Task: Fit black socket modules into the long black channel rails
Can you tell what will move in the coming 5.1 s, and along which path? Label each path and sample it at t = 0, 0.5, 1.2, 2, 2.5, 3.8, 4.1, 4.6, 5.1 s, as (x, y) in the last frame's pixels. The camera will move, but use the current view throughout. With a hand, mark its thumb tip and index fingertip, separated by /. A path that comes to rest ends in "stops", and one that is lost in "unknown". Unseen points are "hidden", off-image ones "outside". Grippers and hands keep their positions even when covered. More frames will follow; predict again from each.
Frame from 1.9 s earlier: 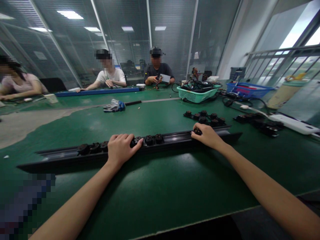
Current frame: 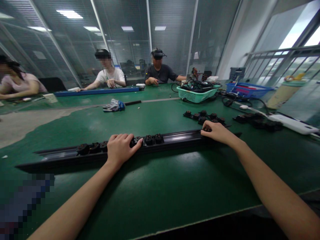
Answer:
black socket module: (207, 129) (207, 129) (210, 129) (212, 128) (213, 128) (215, 127) (217, 126) stops
right hand: (201, 132)/(204, 130) (201, 132)/(204, 130) (204, 131)/(207, 130) (207, 130)/(210, 129) (207, 130)/(211, 129) (210, 129)/(216, 128) (211, 128)/(218, 128) stops

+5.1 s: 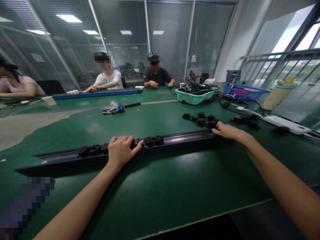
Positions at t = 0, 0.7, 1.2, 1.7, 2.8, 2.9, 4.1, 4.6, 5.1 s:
black socket module: (218, 127) (219, 128) (223, 127) (230, 127) (242, 127) (243, 128) hidden hidden hidden
pile of black socket modules: (202, 119) (202, 119) (202, 119) (202, 119) (202, 119) (202, 119) (204, 118) (230, 116) (244, 119)
right hand: (212, 130)/(216, 128) (213, 129)/(218, 130) (216, 129)/(221, 129) (223, 128)/(228, 128) (235, 128)/(240, 128) (235, 128)/(241, 127) (182, 119)/(181, 120) (203, 118)/(203, 118) (220, 116)/(222, 118)

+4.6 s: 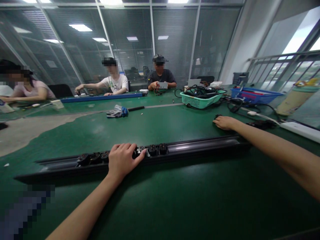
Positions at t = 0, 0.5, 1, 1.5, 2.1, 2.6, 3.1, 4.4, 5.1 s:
black socket module: (163, 148) (163, 148) (163, 148) (163, 148) (163, 150) (165, 148) (167, 146) (174, 145) (177, 145)
pile of black socket modules: (245, 123) (263, 127) (255, 132) stops
right hand: (212, 123)/(211, 123) (231, 122)/(233, 123) (217, 122)/(219, 124) unknown

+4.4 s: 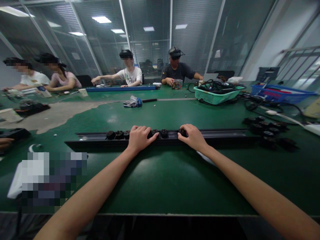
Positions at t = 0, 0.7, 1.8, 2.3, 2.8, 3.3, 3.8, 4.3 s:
black socket module: (183, 133) (185, 133) (189, 132) (189, 132) (192, 132) (194, 131) (199, 131) (200, 130)
right hand: (179, 134)/(180, 133) (181, 134)/(184, 133) (185, 133)/(187, 133) (185, 132)/(188, 132) (187, 133)/(191, 132) (190, 132)/(193, 130) (193, 132)/(197, 131) (195, 132)/(199, 130)

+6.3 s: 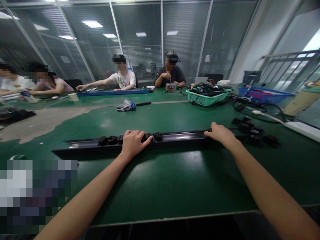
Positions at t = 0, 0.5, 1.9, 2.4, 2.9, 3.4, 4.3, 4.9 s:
black socket module: (210, 130) (212, 131) (231, 128) (240, 127) (248, 127) (253, 127) hidden hidden
right hand: (205, 132)/(211, 130) (207, 133)/(210, 131) (224, 131)/(229, 129) (232, 129)/(237, 128) (242, 128)/(245, 127) (247, 127)/(253, 128) unknown

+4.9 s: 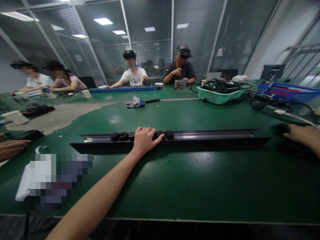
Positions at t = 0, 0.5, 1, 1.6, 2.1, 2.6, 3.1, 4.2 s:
black socket module: (169, 135) (169, 135) (169, 135) (175, 134) (184, 134) (197, 133) (212, 132) (248, 127)
row of black socket modules: (134, 136) (134, 136) (139, 136) (143, 135) (151, 135) (156, 136) stops
left hand: (163, 136)/(155, 136) (161, 134)/(154, 134) (141, 124)/(135, 128) (138, 124)/(132, 131) (147, 127)/(140, 132) (165, 137)/(159, 133) (167, 139)/(160, 130) (167, 138)/(159, 133)

